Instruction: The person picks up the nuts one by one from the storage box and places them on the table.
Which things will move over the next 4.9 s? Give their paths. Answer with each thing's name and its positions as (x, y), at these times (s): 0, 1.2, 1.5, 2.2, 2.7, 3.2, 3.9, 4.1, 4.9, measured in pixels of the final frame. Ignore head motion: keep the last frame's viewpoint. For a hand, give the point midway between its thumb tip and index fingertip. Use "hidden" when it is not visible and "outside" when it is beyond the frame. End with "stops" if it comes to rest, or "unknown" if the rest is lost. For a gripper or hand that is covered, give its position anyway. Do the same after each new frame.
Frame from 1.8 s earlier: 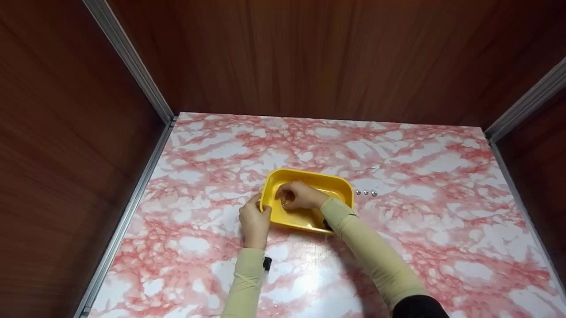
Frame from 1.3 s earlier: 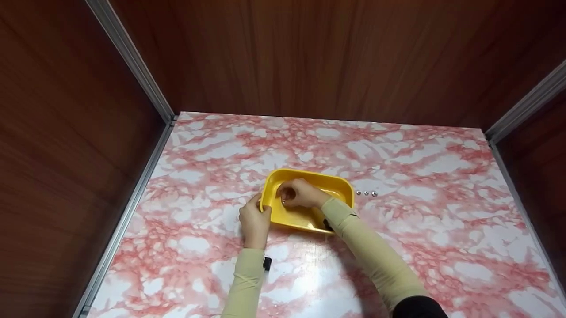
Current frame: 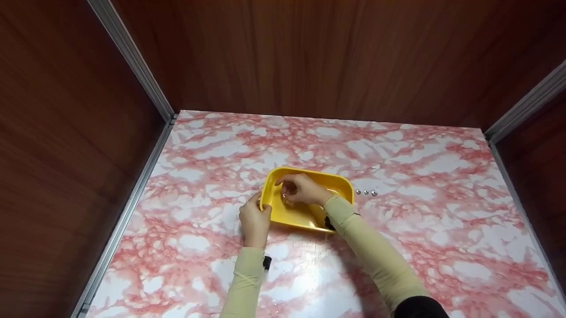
small silver metal nut: (285, 196) (292, 187) (295, 185) (299, 183) (305, 182) (313, 182) (324, 184) (327, 184) (350, 185)
right hand: (286, 188) (293, 180) (296, 179) (298, 175) (305, 175) (315, 178) (325, 178) (329, 179) (353, 179)

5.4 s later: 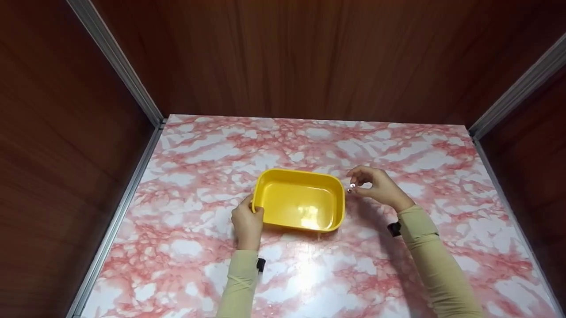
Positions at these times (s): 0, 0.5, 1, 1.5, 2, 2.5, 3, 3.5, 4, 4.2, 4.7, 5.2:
small silver metal nut: (353, 185) (363, 188) (371, 188) stops
right hand: (354, 181) (364, 182) (373, 183) (377, 185) (377, 187) (376, 188) (375, 188) (375, 188) (376, 187) (375, 187) (375, 187) (380, 183)

